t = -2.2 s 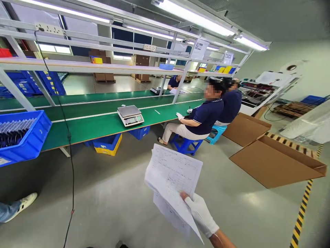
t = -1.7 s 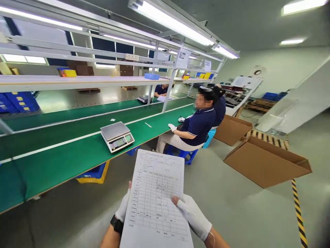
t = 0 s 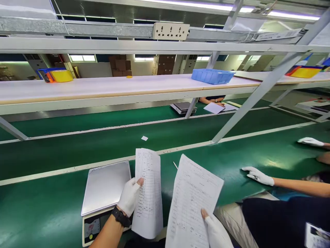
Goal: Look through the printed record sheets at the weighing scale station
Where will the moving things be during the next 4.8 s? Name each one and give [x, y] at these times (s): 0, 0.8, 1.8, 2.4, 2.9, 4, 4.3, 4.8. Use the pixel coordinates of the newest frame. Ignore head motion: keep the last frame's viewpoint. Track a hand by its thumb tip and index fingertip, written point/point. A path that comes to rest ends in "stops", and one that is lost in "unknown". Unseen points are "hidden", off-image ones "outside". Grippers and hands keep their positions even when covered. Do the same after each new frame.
stack of printed record sheets: [178, 203] [167, 179] [172, 172] [170, 183] [179, 188] [178, 190] [179, 189] [179, 187]
left hand: [144, 179]/[146, 179] [145, 170]/[147, 173] [140, 160]/[139, 161] [152, 177]/[151, 181] [151, 189]/[150, 186] [157, 185]/[152, 183] [160, 181]/[153, 180] [161, 179]/[155, 177]

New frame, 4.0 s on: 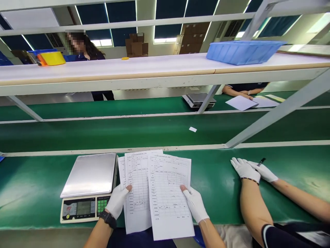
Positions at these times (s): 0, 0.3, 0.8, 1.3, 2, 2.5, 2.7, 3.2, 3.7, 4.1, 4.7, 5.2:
stack of printed record sheets: [157, 194] [156, 194] [157, 192] [163, 187] [165, 182] [159, 165] [157, 160] [157, 179] [153, 181] [166, 178] [166, 181] [158, 184]
left hand: [131, 185]/[132, 180] [133, 182]/[133, 178] [135, 181]/[136, 176] [135, 179]/[136, 174] [135, 177]/[137, 173] unknown
right hand: [181, 185]/[178, 186] [182, 183]/[177, 183] [182, 182]/[177, 182] [192, 180]/[187, 178] [193, 181]/[188, 180] unknown

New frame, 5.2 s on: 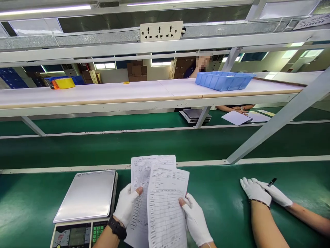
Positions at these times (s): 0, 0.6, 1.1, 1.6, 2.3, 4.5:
stack of printed record sheets: [160, 205] [176, 200] [188, 201] [157, 207] [152, 209] [184, 191]
left hand: [142, 187]/[141, 183] [132, 178]/[135, 178] [132, 177]/[134, 176] [139, 183]/[142, 186] [137, 188]/[141, 187] unknown
right hand: [181, 197]/[180, 191] [216, 202]/[213, 202] [210, 196]/[206, 195] [176, 187]/[174, 185] [173, 198]/[165, 193] [202, 210]/[193, 208]

